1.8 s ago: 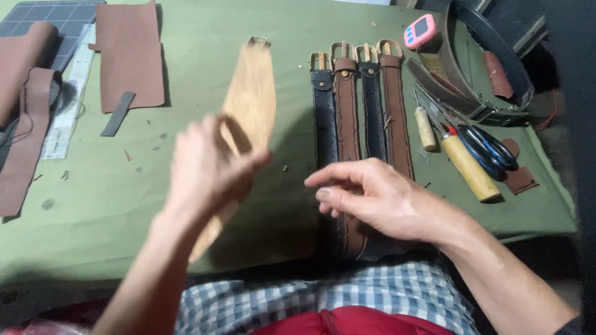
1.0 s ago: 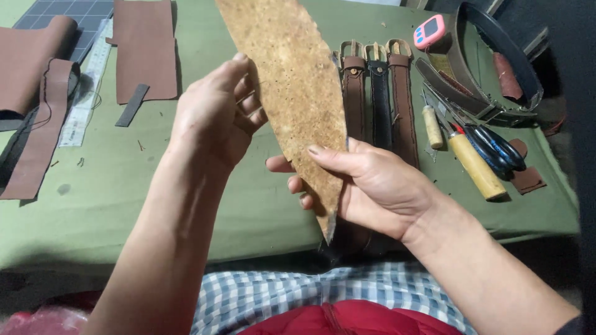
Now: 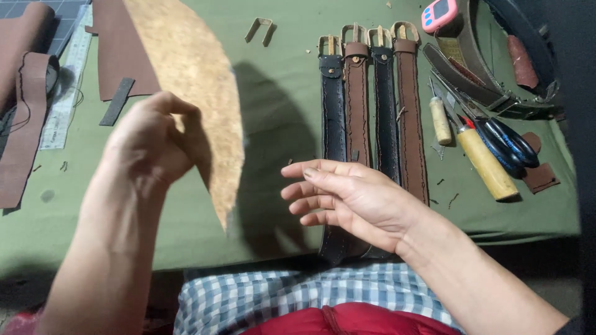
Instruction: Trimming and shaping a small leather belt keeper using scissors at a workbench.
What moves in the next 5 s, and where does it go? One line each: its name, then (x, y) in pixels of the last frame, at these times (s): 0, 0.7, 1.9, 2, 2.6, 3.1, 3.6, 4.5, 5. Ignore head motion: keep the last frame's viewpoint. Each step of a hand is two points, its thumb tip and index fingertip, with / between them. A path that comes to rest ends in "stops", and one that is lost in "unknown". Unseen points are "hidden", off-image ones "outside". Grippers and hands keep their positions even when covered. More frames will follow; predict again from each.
long curved tan leather piece: (194, 79) (187, 99) (174, 152) stops
large scissors with blue and black handles: (488, 130) (488, 130) (471, 122) (470, 120) (472, 108) (459, 94) (480, 116) (475, 119) (478, 124)
small awl with pale wooden handle: (441, 119) (441, 119) (441, 119) (441, 119) (441, 119) (446, 105) (442, 132) stops
left hand: (191, 111)/(193, 103) (214, 109)/(211, 110) (246, 129)/(247, 134) (246, 130)/(248, 135) (248, 132)/(249, 135) stops
right hand: (303, 173)/(283, 176) (307, 115)/(299, 119) (476, 137)/(484, 133) (477, 136)/(483, 131) (478, 115)/(483, 112) (439, 117)/(447, 124) (496, 105)/(498, 108) (480, 143)/(489, 143) (490, 144)/(496, 139)

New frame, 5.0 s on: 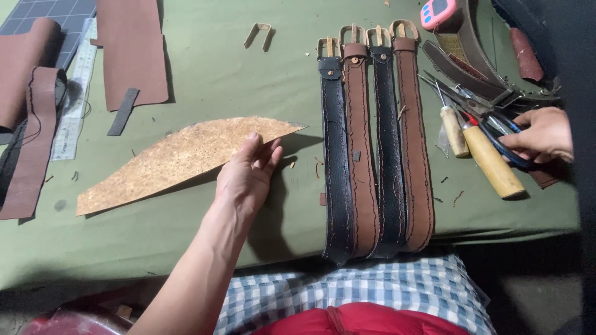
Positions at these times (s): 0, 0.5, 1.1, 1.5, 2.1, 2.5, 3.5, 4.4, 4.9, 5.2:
long curved tan leather piece: (185, 157) (184, 158) (182, 159) (146, 114) (127, 102) (85, 104) (92, 76) (115, 88) (125, 109) (112, 101)
large scissors with blue and black handles: (486, 119) (492, 117) (544, 85) (385, 167) (368, 181) (369, 173) (306, 193) (310, 193) (309, 190) (315, 180)
left hand: (257, 137)/(258, 140) (255, 137)/(258, 139) (257, 135)/(260, 141) (265, 136)/(271, 148) (241, 113)/(245, 125) (185, 87)/(192, 97) (206, 75)/(215, 87) (221, 88)/(223, 99) (222, 102)/(224, 113) (226, 94)/(229, 103)
right hand: (500, 139)/(505, 134) (507, 141)/(526, 142) (544, 140)/(570, 146) (373, 203)/(383, 207) (352, 191)/(395, 243) (370, 173)/(364, 220) (302, 196)/(310, 265) (299, 197)/(294, 254) (295, 190)/(296, 251) (305, 180)/(302, 240)

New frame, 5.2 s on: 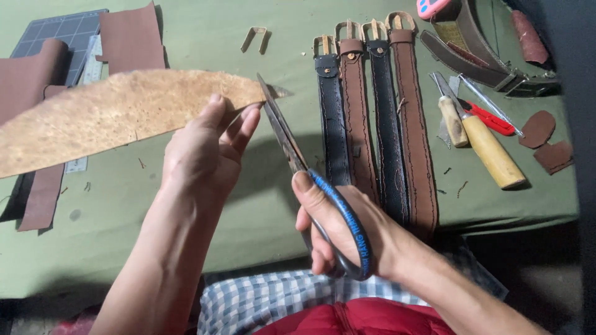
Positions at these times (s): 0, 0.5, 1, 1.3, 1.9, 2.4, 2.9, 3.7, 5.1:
long curved tan leather piece: (114, 112) (128, 134) (126, 144) (123, 156) (120, 155) (131, 145) (124, 140) (126, 162) (154, 169)
large scissors with blue and black handles: (307, 175) (298, 170) (293, 165) (295, 165) (298, 168) (300, 165) (297, 166) (295, 172) (300, 184)
left hand: (221, 98)/(224, 106) (220, 107)/(226, 114) (227, 114)/(236, 120) (227, 111)/(235, 116) (241, 119)/(245, 124) (250, 118)/(255, 121) (244, 116)/(247, 117) (250, 121)/(252, 126) (261, 147)/(261, 148)
right hand: (298, 176)/(300, 234) (292, 171)/(295, 225) (282, 173)/(308, 226) (294, 216)/(299, 219) (285, 212)/(312, 238) (285, 211)/(311, 255) (281, 204)/(313, 230) (285, 209)/(312, 229) (300, 215)/(310, 241)

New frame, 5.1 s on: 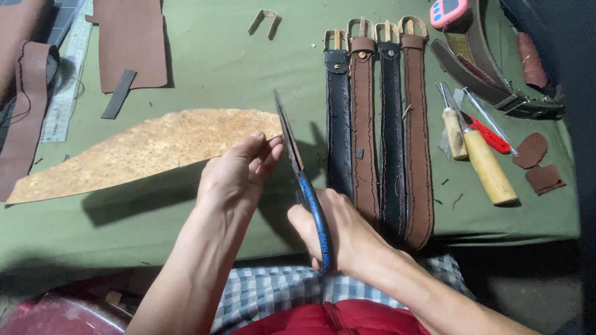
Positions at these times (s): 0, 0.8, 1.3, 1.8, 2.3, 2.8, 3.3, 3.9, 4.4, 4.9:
long curved tan leather piece: (154, 149) (83, 49) stops
large scissors with blue and black handles: (303, 180) (301, 184) (311, 178) (309, 180) (310, 177) (313, 182) (315, 188) (310, 187) stops
small tan leather tip piece: hidden (241, 139) (244, 96) (257, 94) (266, 104) (269, 110) (265, 114) (252, 121) (266, 122) (269, 123)
left hand: (262, 137)/(261, 137) (236, 142)/(229, 136) (238, 105)/(238, 95) (254, 104)/(248, 90) (262, 111)/(258, 100) (268, 118)/(261, 109) (261, 123)/(260, 111) (246, 130)/(246, 116) (259, 129)/(259, 119) (262, 130)/(262, 120)
right hand: (299, 211)/(308, 240) (300, 224)/(313, 248) (306, 195)/(320, 232) (300, 193)/(322, 235) (287, 203)/(323, 232) (311, 212)/(326, 238) (312, 222)/(336, 249) (295, 219)/(323, 245) (296, 219)/(325, 234) (304, 220)/(326, 246)

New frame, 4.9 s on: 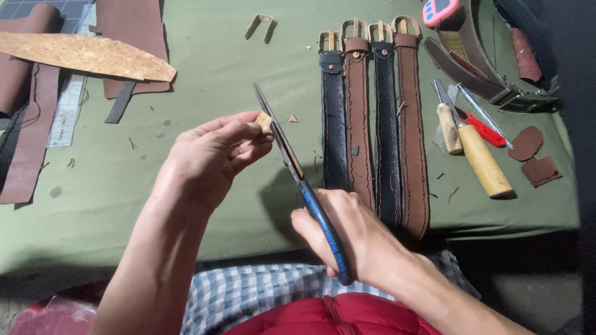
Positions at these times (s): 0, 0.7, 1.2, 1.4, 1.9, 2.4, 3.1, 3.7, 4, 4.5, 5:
large scissors with blue and black handles: (303, 184) (301, 177) (301, 185) (302, 188) (304, 180) (301, 182) (299, 187) (315, 172) (308, 180) stops
left hand: (257, 128)/(257, 120) (258, 124)/(254, 115) (263, 132)/(260, 120) (260, 126)/(256, 118) (262, 124)/(262, 118) (262, 130)/(267, 131) (262, 130)/(266, 138) (264, 126)/(264, 131) (264, 126)/(262, 123) (262, 128)/(259, 123) (264, 127)/(254, 124)
right hand: (298, 214)/(320, 239) (285, 206)/(306, 228) (300, 221)/(321, 237) (300, 229)/(325, 247) (289, 213)/(314, 241) (285, 214)/(319, 236) (291, 227)/(325, 242) (294, 206)/(329, 246) (291, 212)/(327, 237) (291, 215)/(327, 242) (293, 214)/(324, 234)

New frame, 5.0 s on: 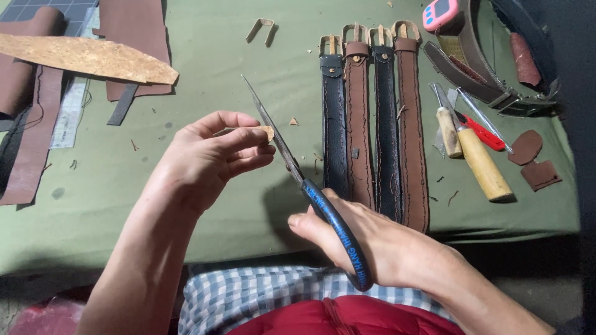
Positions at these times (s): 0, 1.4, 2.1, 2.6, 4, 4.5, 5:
large scissors with blue and black handles: (305, 184) (305, 193) (305, 196) (304, 193) (308, 192) (309, 199) (308, 201)
small tan leather tip piece: (266, 133) (260, 136) (257, 133) (255, 124) (265, 128) (265, 134) (259, 137)
left hand: (264, 130)/(254, 127) (254, 131)/(249, 132) (250, 127)/(253, 107) (233, 117)/(245, 123) (256, 131)/(255, 129) (257, 136)/(256, 130) (248, 131)/(239, 123)
right hand: (292, 217)/(323, 237) (298, 235)/(340, 242) (287, 226)/(326, 248) (286, 220)/(324, 242) (288, 218)/(319, 247) (293, 224)/(331, 252) (288, 226)/(332, 251)

